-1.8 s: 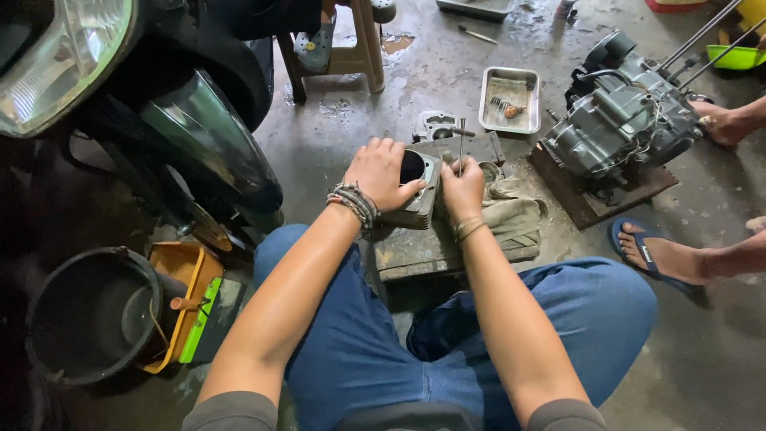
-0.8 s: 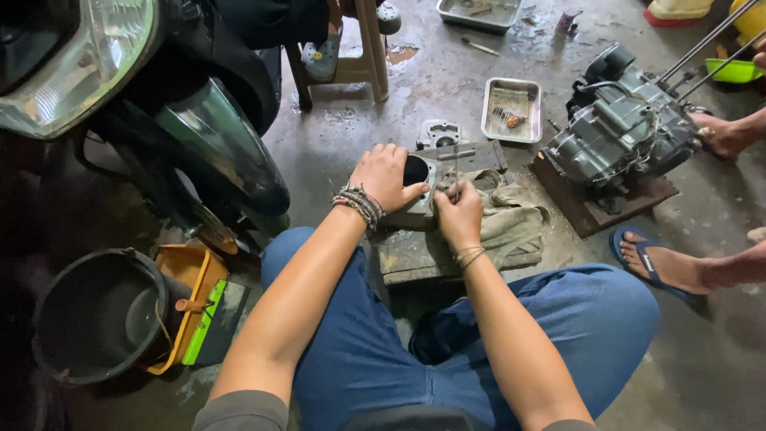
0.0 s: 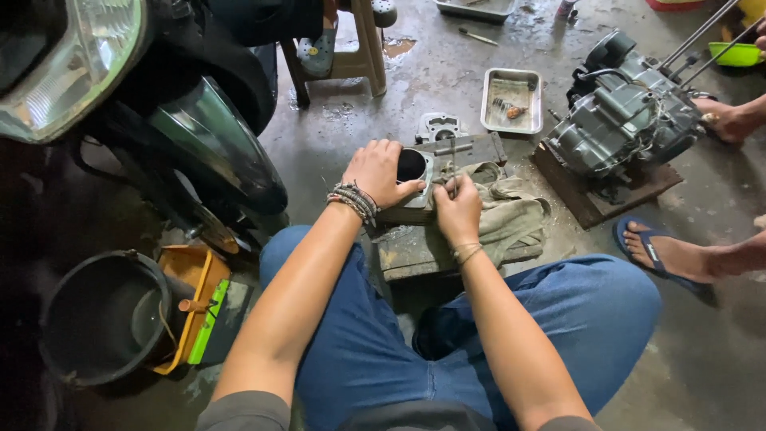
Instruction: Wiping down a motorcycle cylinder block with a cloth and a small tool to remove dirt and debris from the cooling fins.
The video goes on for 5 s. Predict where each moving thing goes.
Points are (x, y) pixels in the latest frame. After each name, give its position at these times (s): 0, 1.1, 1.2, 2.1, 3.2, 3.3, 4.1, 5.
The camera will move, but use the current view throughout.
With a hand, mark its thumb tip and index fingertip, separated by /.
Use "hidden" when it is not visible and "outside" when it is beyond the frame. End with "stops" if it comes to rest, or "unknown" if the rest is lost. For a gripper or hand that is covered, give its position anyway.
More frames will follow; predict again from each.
metal T-handle wrench: (454, 165) (497, 177) (497, 173) (493, 177) (526, 175) (533, 174) (497, 198) (499, 203)
left hand: (421, 187)/(397, 152) (414, 189)/(404, 147) (414, 189)/(404, 145) (416, 190)/(399, 148) (421, 184)/(380, 154) stops
right hand: (438, 190)/(447, 193) (475, 182)/(482, 192) (475, 182)/(481, 192) (474, 183)/(480, 191) (523, 164)/(515, 182) (534, 164)/(515, 189) (480, 181)/(470, 184) (478, 193)/(468, 188)

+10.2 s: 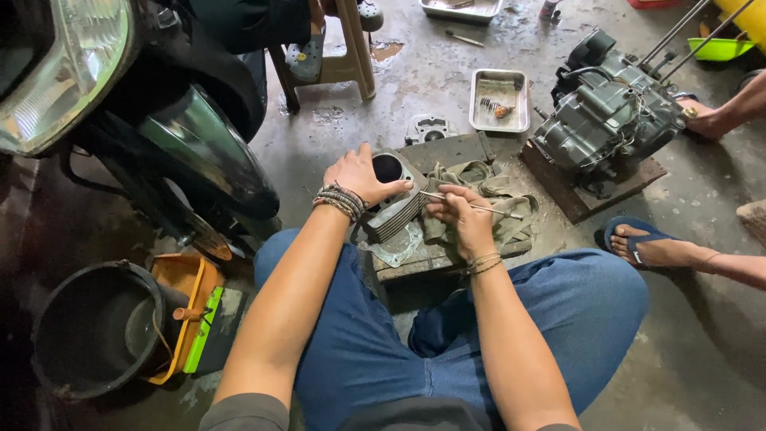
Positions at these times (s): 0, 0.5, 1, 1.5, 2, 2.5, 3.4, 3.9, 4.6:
right hand: (451, 195)/(443, 188) (455, 197)/(449, 189) (457, 195)/(449, 188) (457, 195)/(451, 188) (460, 196)/(454, 188) (465, 194)/(460, 185) (461, 195)/(456, 187) (453, 194)/(447, 185) (452, 196)/(446, 187)

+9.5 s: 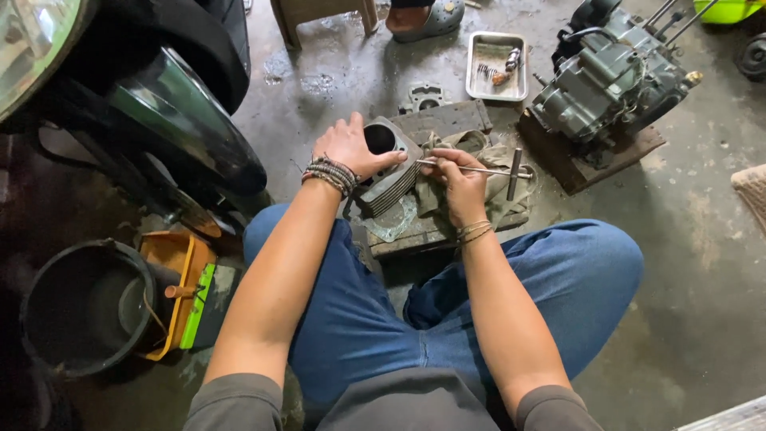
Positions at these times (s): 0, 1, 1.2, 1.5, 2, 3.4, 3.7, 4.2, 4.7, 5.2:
metal T-handle wrench: (479, 170) (475, 168) (476, 162) (475, 144) (461, 124) (486, 162) (477, 174) (476, 176) (476, 172) (480, 170)
right hand: (441, 161)/(435, 152) (440, 155)/(436, 146) (440, 153)/(435, 146) (441, 143)/(433, 136) (424, 129)/(417, 120) (451, 157)/(446, 147) (441, 159)/(439, 151) (437, 158)/(434, 150) (436, 161)/(433, 152) (449, 157)/(447, 148)

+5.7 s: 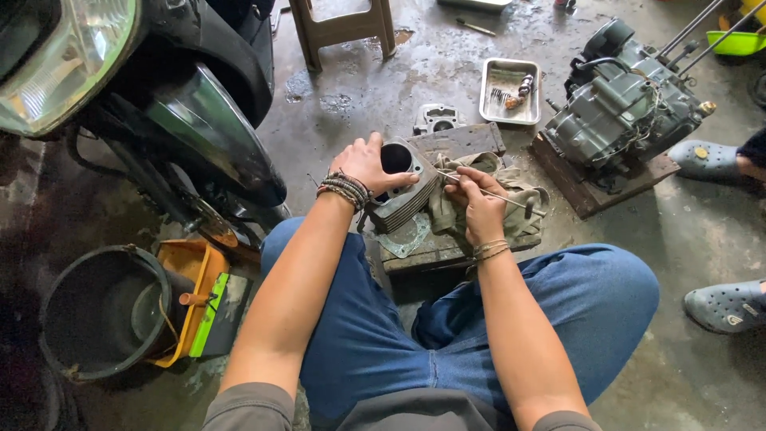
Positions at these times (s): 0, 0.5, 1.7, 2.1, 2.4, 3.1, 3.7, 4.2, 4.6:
metal T-handle wrench: (493, 194) (494, 195) (490, 195) (496, 194) (496, 195) (485, 192) (478, 181) stops
right hand: (464, 177)/(461, 170) (466, 176)/(464, 168) (461, 176)/(459, 168) (471, 174)/(469, 166) (471, 173)/(468, 165) (456, 171)/(453, 166) (443, 164)/(446, 154) stops

